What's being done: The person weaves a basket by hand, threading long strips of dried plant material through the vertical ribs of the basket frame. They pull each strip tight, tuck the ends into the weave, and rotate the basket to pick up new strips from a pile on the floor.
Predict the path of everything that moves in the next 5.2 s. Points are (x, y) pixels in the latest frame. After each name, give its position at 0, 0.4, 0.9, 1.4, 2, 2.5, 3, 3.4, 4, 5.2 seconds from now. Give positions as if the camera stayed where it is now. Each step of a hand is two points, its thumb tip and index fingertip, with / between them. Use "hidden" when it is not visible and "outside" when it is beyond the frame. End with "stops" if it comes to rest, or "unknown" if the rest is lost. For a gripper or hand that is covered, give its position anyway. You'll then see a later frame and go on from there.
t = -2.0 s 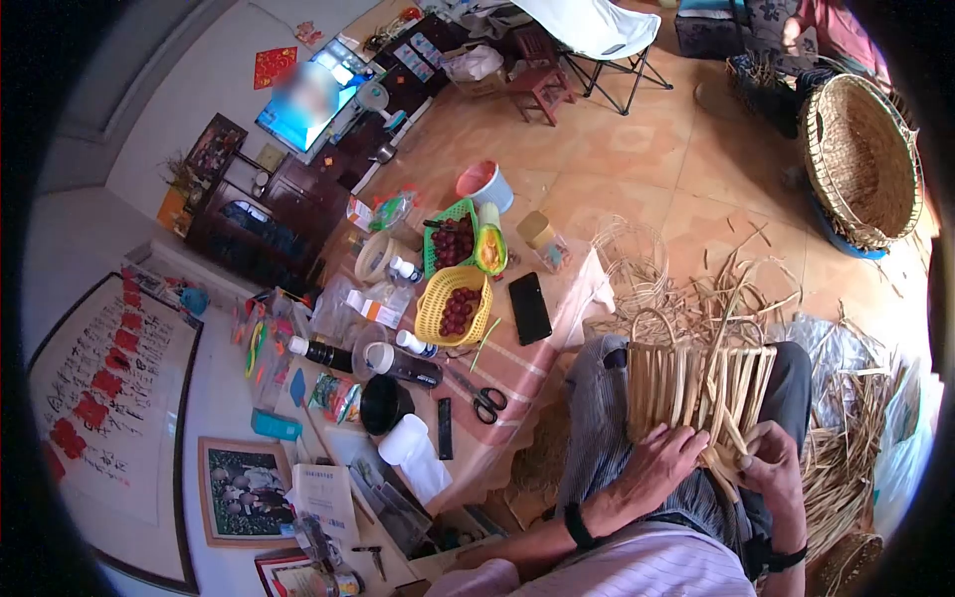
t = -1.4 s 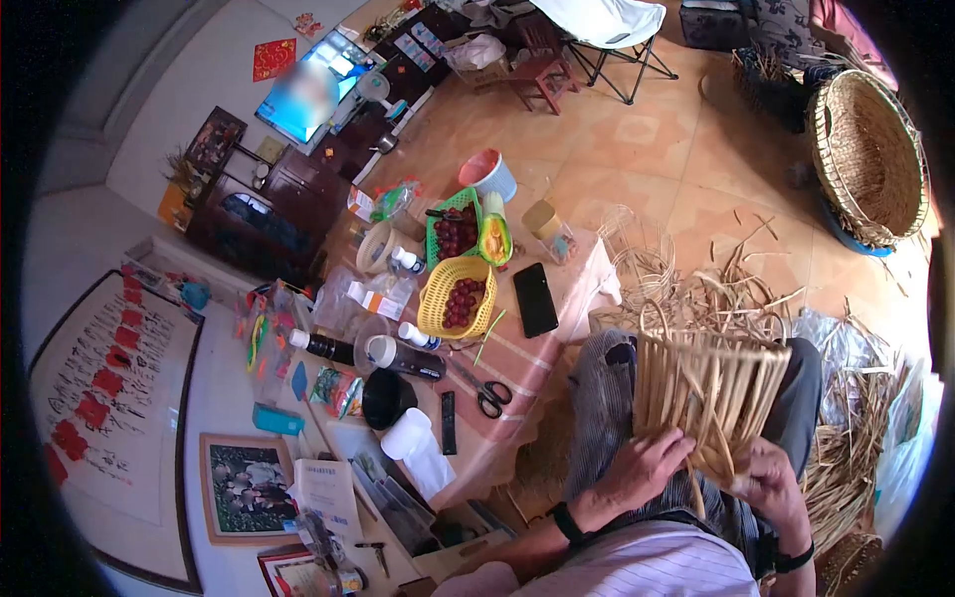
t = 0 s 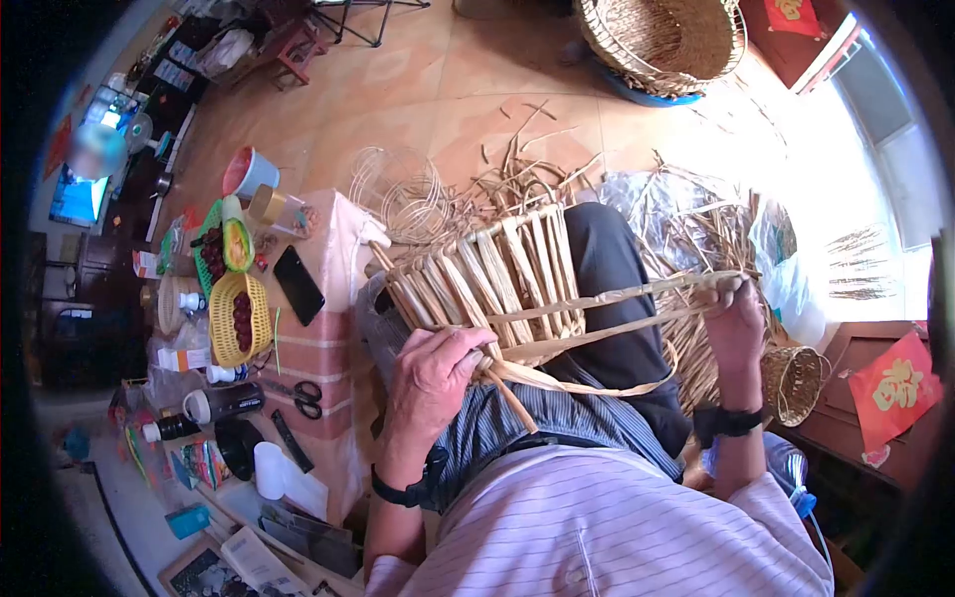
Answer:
small ribbed straw basket: (489, 281) (495, 281) (488, 289) (475, 294) (461, 296) (468, 288) (476, 289) (482, 289) (489, 299) (477, 295)
long dried straw strip: (627, 294) (640, 336) (594, 346) (558, 353) (594, 342) (622, 333) (634, 339) (598, 367) (595, 386) (588, 391)
long dried straw strip: (619, 391) (614, 392) (587, 376) (604, 227) (482, 347) (447, 339) (433, 346) (548, 294) (510, 308) (587, 301)
left hand: (479, 353)/(487, 334) (485, 356)/(486, 336) (507, 386)/(496, 347) (501, 360)/(477, 330) (509, 371)/(505, 334) (508, 357)/(502, 335) (510, 366)/(501, 339) (523, 376)/(503, 343) (500, 389)/(483, 364) (501, 355)/(489, 352)
right hand: (750, 269)/(733, 284) (763, 297)/(745, 302) (654, 408)/(629, 420) (516, 273)/(509, 273) (482, 293)/(465, 268) (480, 291)/(458, 233) (508, 338)/(488, 273) (587, 269)/(597, 253) (556, 294)/(567, 302) (649, 276)/(638, 267)

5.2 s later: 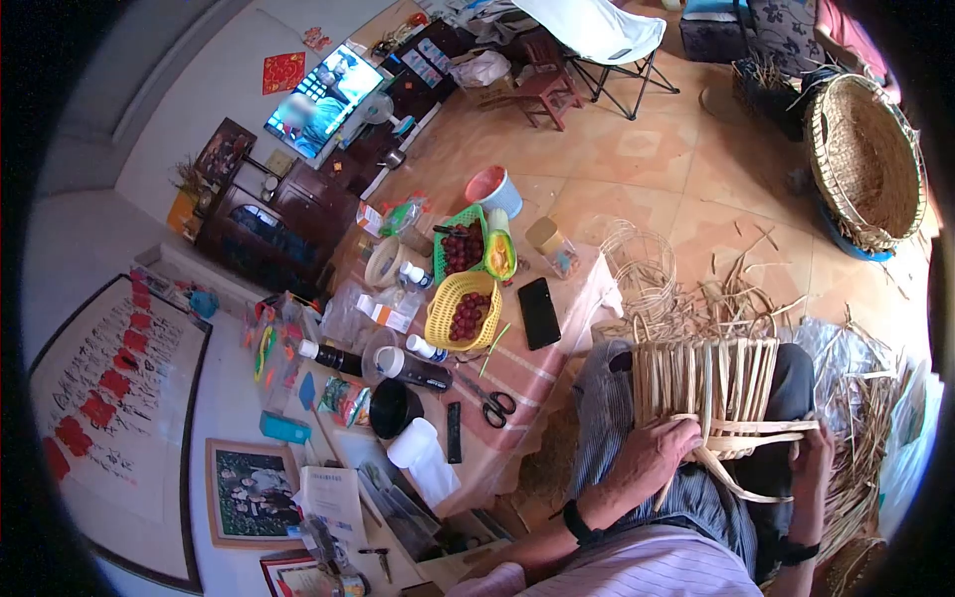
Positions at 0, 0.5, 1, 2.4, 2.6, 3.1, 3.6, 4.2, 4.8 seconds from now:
long dried straw strip: (743, 493) (743, 491) (742, 489) (752, 384) (728, 403) (730, 396) (706, 420) (734, 438) (737, 425)
long dried straw strip: (761, 427) (731, 460) (758, 466) (734, 452) (726, 455) (725, 457) hidden hidden (736, 473)
left hand: (699, 441)/(691, 436) (694, 440)/(690, 436) (674, 429)/(690, 417) (691, 458)/(702, 428) (697, 455)/(705, 430) (701, 454)/(703, 441) (703, 465)/(719, 439) (698, 461)/(698, 443) (692, 454)/(704, 436)
right hand: (812, 422)/(807, 411) (750, 467)/(755, 458) (828, 444)/(804, 461) (714, 380)/(721, 367) (712, 392)/(713, 373) (715, 389)/(719, 367) (718, 421)/(724, 383) (740, 458)/(742, 455) (758, 423)/(761, 412)

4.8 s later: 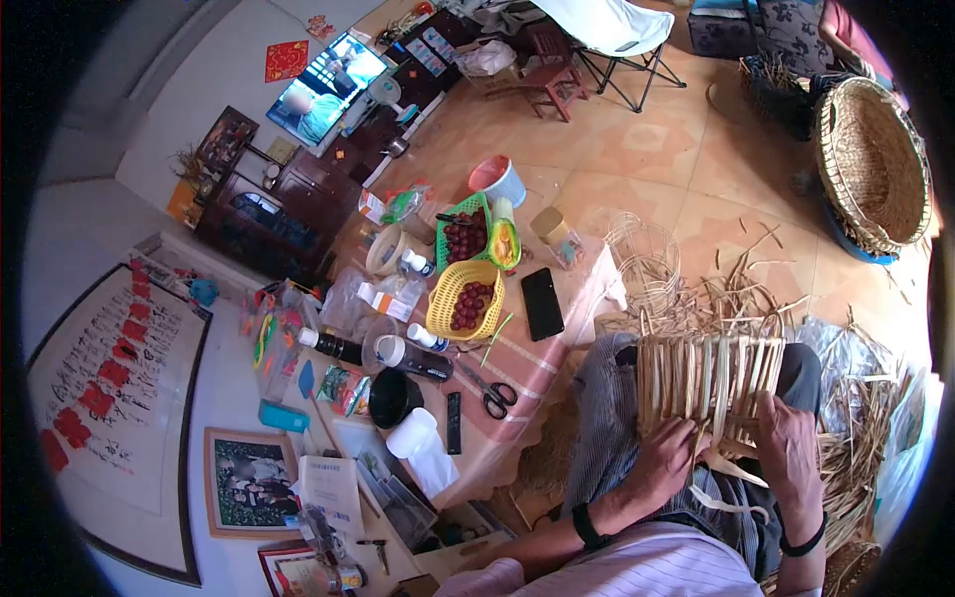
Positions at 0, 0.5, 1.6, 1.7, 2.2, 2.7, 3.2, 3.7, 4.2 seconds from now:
long dried straw strip: (740, 424) (643, 406) (777, 443) (777, 445) (739, 447) (730, 444) (725, 451) (749, 454) hidden
long dried straw strip: (737, 472) (733, 473) (727, 474) (709, 463) (773, 427) (778, 340) (761, 349) (744, 381) (716, 385)
left hand: (695, 451)/(707, 433) (681, 454)/(690, 436) (697, 432)/(710, 417) (695, 434)/(710, 421) (706, 448)/(705, 429) (693, 453)/(704, 409) (697, 449)/(703, 433) (695, 450)/(703, 429) (687, 459)/(698, 432)
right hand: (761, 422)/(765, 411) (789, 420)/(791, 399) (755, 479)/(763, 466) (720, 490)/(730, 476) (777, 431)/(785, 396) (725, 370)/(727, 355) (719, 378)/(724, 354) (762, 403)/(771, 388) (730, 466)/(746, 457)

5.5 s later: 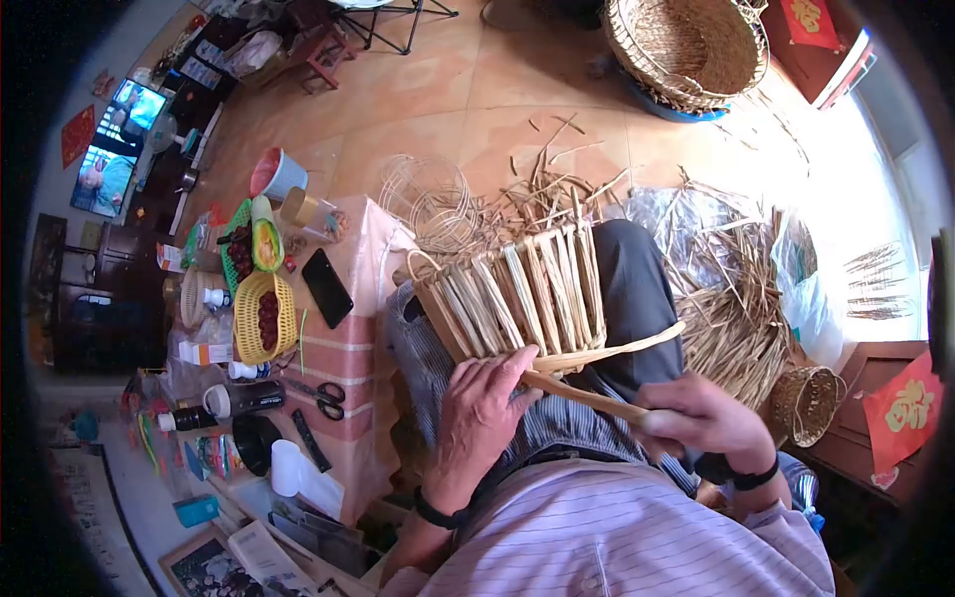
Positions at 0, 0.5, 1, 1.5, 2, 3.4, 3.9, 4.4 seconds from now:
small ribbed straw basket: (515, 300) (506, 303) (496, 313) (503, 307) (506, 306) (509, 304) (505, 302) (497, 307)
long dried straw strip: (597, 401) (608, 250) (539, 328) (540, 381) (537, 313) (610, 301) (605, 337) (595, 358)
long dried straw strip: (619, 349) (582, 358) (569, 364) (568, 365) (568, 367) (602, 391) (591, 391) (603, 386)
left hand: (538, 392)/(533, 353) (548, 379)/(527, 337) (529, 384)/(517, 352) (537, 374)/(527, 352) (532, 377)/(530, 349) (520, 389)/(504, 368) (506, 369)/(498, 367) (517, 399)/(507, 361)
right hand: (637, 430)/(649, 439) (571, 277)/(569, 279) (531, 290)/(519, 274) (546, 322)/(515, 284) (549, 327)/(532, 284) (710, 295)/(696, 304) (673, 347)/(677, 357) (653, 388)/(647, 379)

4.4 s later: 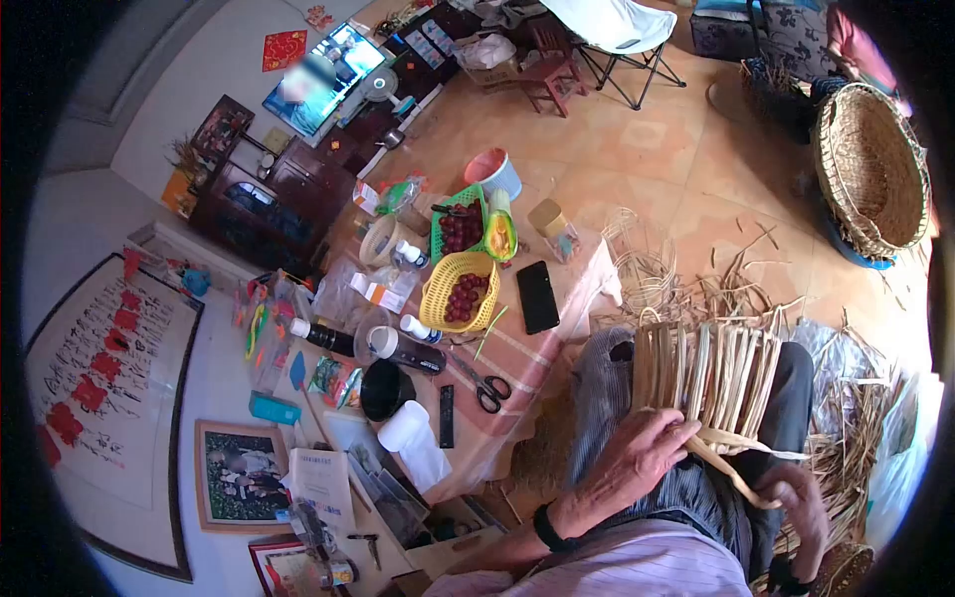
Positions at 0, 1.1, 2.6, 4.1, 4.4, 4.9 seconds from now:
long dried straw strip: (754, 445) (735, 442) hidden hidden (733, 486) (731, 481)
long dried straw strip: (734, 476) (749, 327) (770, 332) (680, 348) (725, 414) (740, 431)
left hand: (682, 456)/(695, 423) (683, 445)/(691, 410) (689, 443)/(693, 428) (683, 445)/(690, 433) (670, 434)/(687, 408) (695, 432)/(702, 424)
right hand: (771, 490)/(765, 484) (717, 370)/(717, 360) (729, 393)/(726, 371) (719, 474)/(743, 473) (771, 440)/(762, 446) (782, 449)/(774, 460)

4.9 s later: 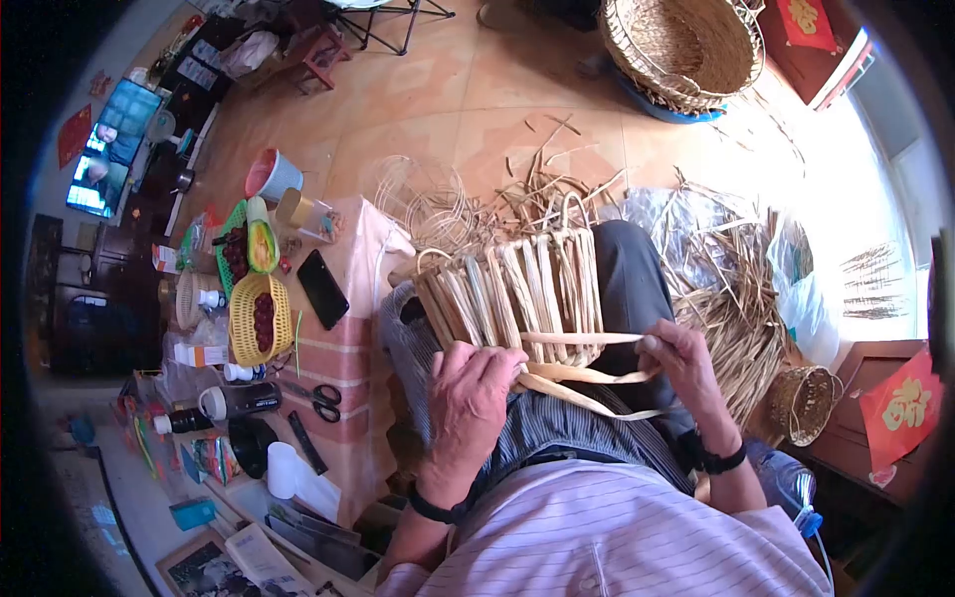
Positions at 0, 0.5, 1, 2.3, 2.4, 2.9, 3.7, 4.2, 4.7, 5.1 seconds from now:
small ribbed straw basket: (513, 301) (501, 307) (501, 307) (494, 305) (492, 304) (502, 298) (502, 290) (516, 297) (509, 302) (501, 305)
long dried straw strip: (589, 404) (592, 414) (615, 351) (512, 314) (511, 312) (527, 313) (521, 330) (514, 332) (458, 333) (466, 332)
long dried straw strip: (582, 339) (612, 362) (581, 368) (570, 361) (570, 359) (663, 340) (608, 364) (574, 377) (598, 378) (578, 379)
left hand: (516, 369)/(520, 358) (509, 376)/(519, 358) (534, 381)/(526, 359) (537, 362)/(526, 359) (538, 354)/(527, 358) (535, 346)/(523, 351) (539, 355)/(519, 354) (543, 398)/(529, 348) (541, 391)/(531, 372) (534, 368)/(523, 369)
right hand: (644, 340)/(641, 354) (683, 335)/(663, 349) (640, 349)/(640, 357) (540, 312)/(519, 293) (539, 308)/(516, 286) (543, 308)/(539, 277) (539, 334)/(546, 322) (666, 391)/(665, 395) (599, 350)/(623, 326) (589, 358)/(609, 354)

